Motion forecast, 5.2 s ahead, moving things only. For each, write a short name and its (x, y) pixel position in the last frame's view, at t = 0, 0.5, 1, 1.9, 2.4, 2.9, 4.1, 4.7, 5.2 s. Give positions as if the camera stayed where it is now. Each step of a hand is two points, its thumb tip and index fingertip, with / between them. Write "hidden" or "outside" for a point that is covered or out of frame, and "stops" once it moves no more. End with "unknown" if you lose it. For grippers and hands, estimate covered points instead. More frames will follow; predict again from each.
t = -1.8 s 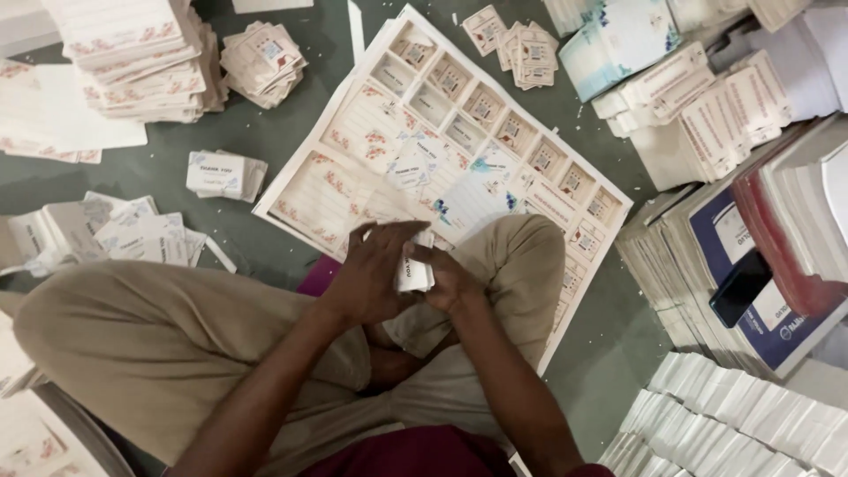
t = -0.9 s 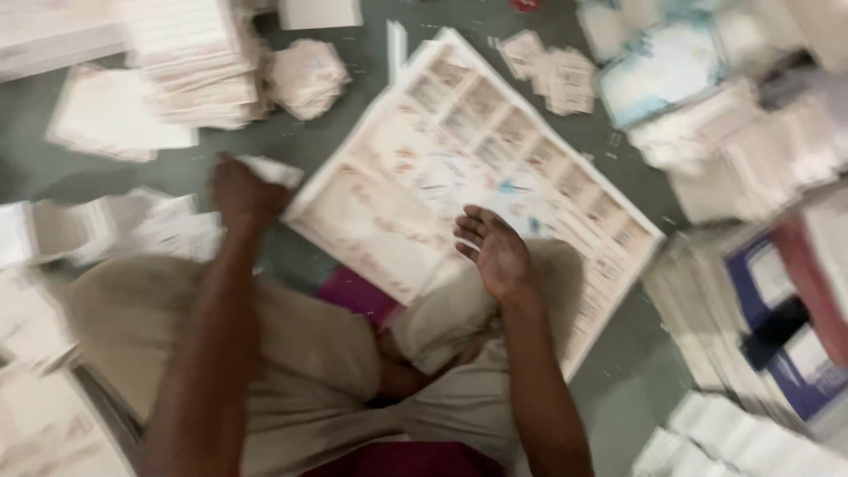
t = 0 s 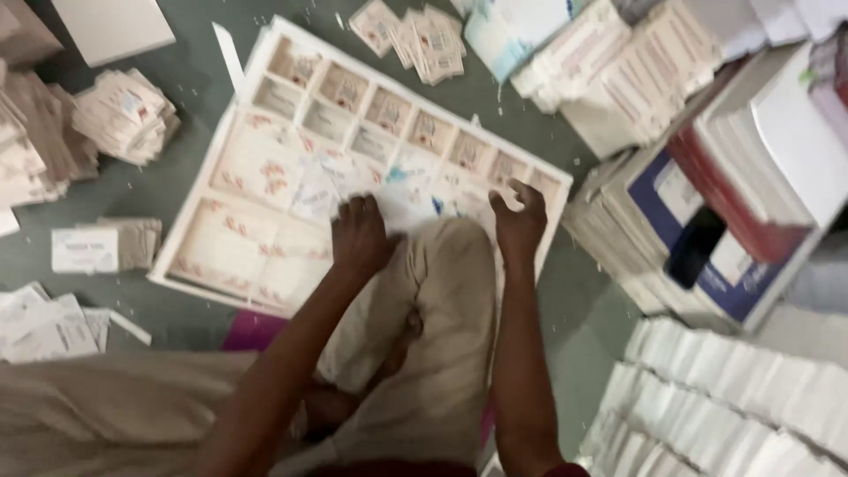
bunch of white die-cut thank-you cards: (404, 168) (404, 168) (404, 168) hidden hidden hidden hidden (410, 176) (421, 180)
left hand: (400, 237)/(368, 197) (373, 210)/(370, 202) (389, 209)/(381, 190) (398, 162)/(391, 158) (397, 156)/(391, 162) (392, 156)/(387, 162) (394, 158)/(389, 164) (403, 169)/(392, 173) (411, 185)/(407, 161)
right hand: (492, 195)/(511, 182) (514, 252)/(528, 256) (546, 266)/(554, 259) (411, 164)/(414, 149) (408, 162)/(413, 154) (404, 151)/(414, 168) (410, 166)/(407, 156) stops

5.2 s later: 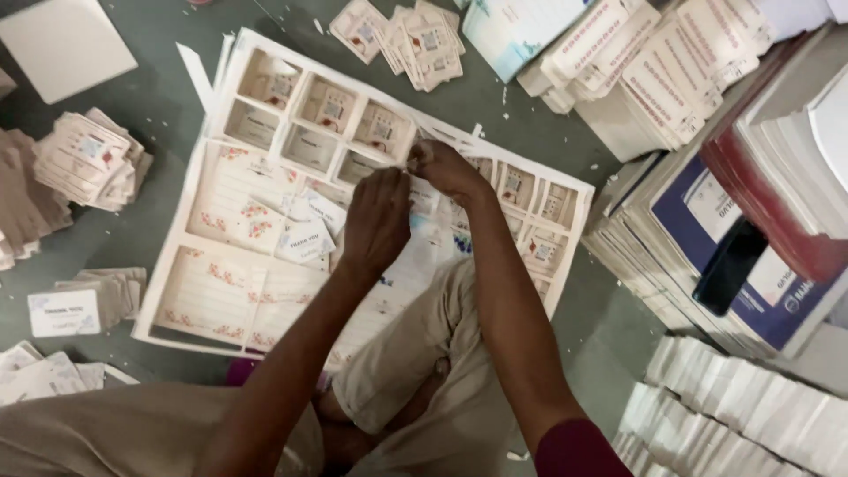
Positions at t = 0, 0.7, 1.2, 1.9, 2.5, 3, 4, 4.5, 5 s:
bunch of white die-cut thank-you cards: (420, 195) (417, 184) (415, 177) (410, 178) (414, 169) (409, 166) (347, 158) (368, 211) (388, 214)
left hand: (409, 201)/(403, 175) (413, 196)/(426, 173) (422, 185)/(416, 165) (415, 180)/(409, 163) (418, 177)/(411, 167) (414, 173)/(404, 169) (356, 156)/(342, 155) (377, 214)/(362, 209) (396, 219)/(382, 212)
right hand: (408, 162)/(399, 149) (413, 140)/(410, 148) (428, 114)/(407, 145) (411, 156)/(402, 152) (431, 179)/(421, 145) (439, 176)/(422, 151) (458, 173)/(471, 133) (398, 178)/(404, 156) (407, 167)/(412, 151)

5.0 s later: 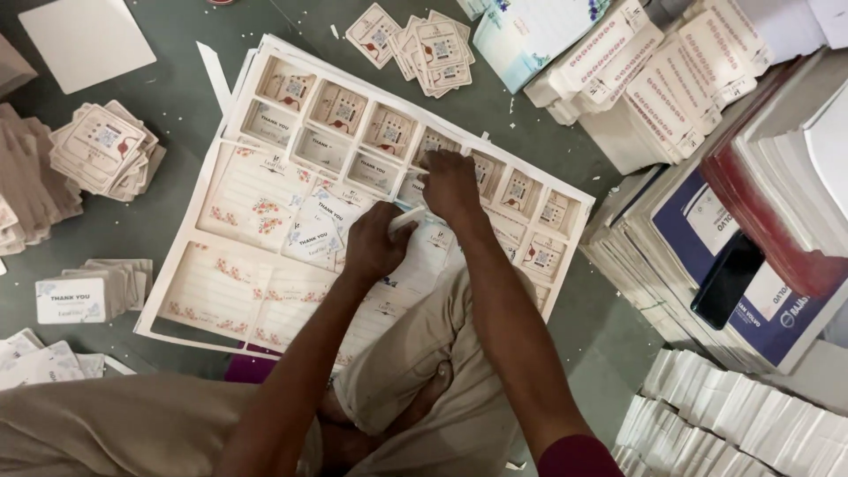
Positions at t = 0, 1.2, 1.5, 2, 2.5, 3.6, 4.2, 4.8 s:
bunch of white die-cut thank-you cards: (405, 220) (427, 209) (432, 203) (444, 208) (438, 208) (398, 270) (425, 221) (435, 211)
left hand: (413, 226)/(400, 218) (420, 216)/(422, 197) (427, 208)/(431, 186) (433, 211)/(437, 197) (438, 217)/(439, 200) (410, 282)/(400, 269) (422, 231)/(415, 219) (426, 225)/(433, 195)
right hand: (423, 177)/(429, 162) (425, 177)/(428, 177) (427, 172)/(422, 172) (425, 155)/(431, 183) (440, 140)/(428, 167) (414, 153)/(436, 193) (410, 159)/(432, 185) (417, 146)/(419, 171)

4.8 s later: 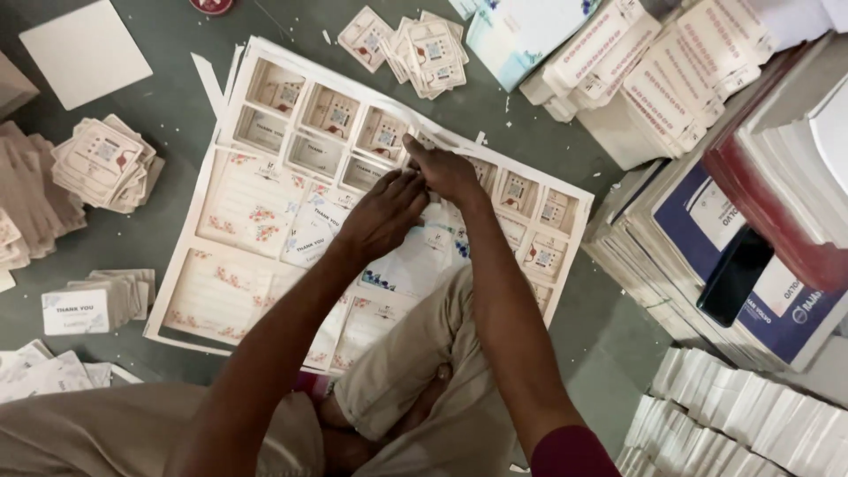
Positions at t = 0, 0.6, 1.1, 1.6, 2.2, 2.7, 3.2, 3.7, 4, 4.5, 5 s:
bunch of white die-cut thank-you cards: (427, 205) (377, 167) (317, 171) (237, 177) hidden hidden (418, 213) (417, 200) (417, 194) (407, 197) (411, 183)
left hand: (419, 219)/(424, 190) (388, 181)/(383, 157) (403, 256)/(412, 247) (252, 174)/(232, 167) (415, 225)/(412, 214) (402, 223)/(406, 216) (407, 219)/(408, 202) (411, 220)/(416, 198) (421, 212)/(423, 182) (418, 206)/(400, 184) (414, 192)/(407, 164)
right hand: (408, 139)/(412, 165) (406, 128)/(412, 163) (397, 151)/(429, 162) (396, 153)/(417, 178) (399, 153)/(417, 176) (401, 180)/(407, 163) (405, 177)/(410, 170) (402, 134)/(408, 164) (410, 134)/(408, 171) (411, 136)/(407, 156) (408, 130)/(405, 159)

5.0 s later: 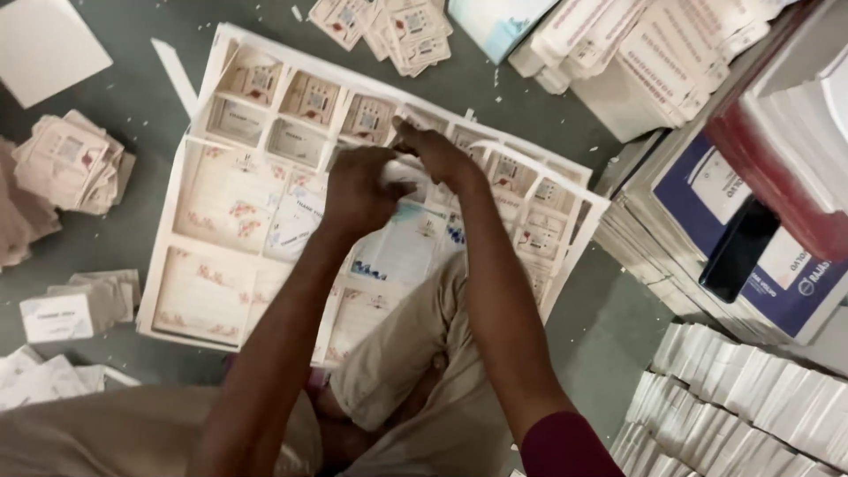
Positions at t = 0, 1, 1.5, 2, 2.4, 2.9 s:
bunch of white die-cut thank-you cards: (403, 176) (268, 177) (394, 240) (419, 215) (419, 207) (421, 208)
left hand: (407, 186)/(397, 157) (256, 178)/(250, 174) (395, 255)/(392, 235) (413, 224)/(414, 202) (414, 222)/(415, 187) (411, 224)/(416, 195)
right hand: (398, 122)/(398, 151) (399, 163)/(408, 154) (397, 163)/(408, 157) (399, 166)/(407, 168) (400, 147)/(413, 172) (397, 146)/(404, 162)

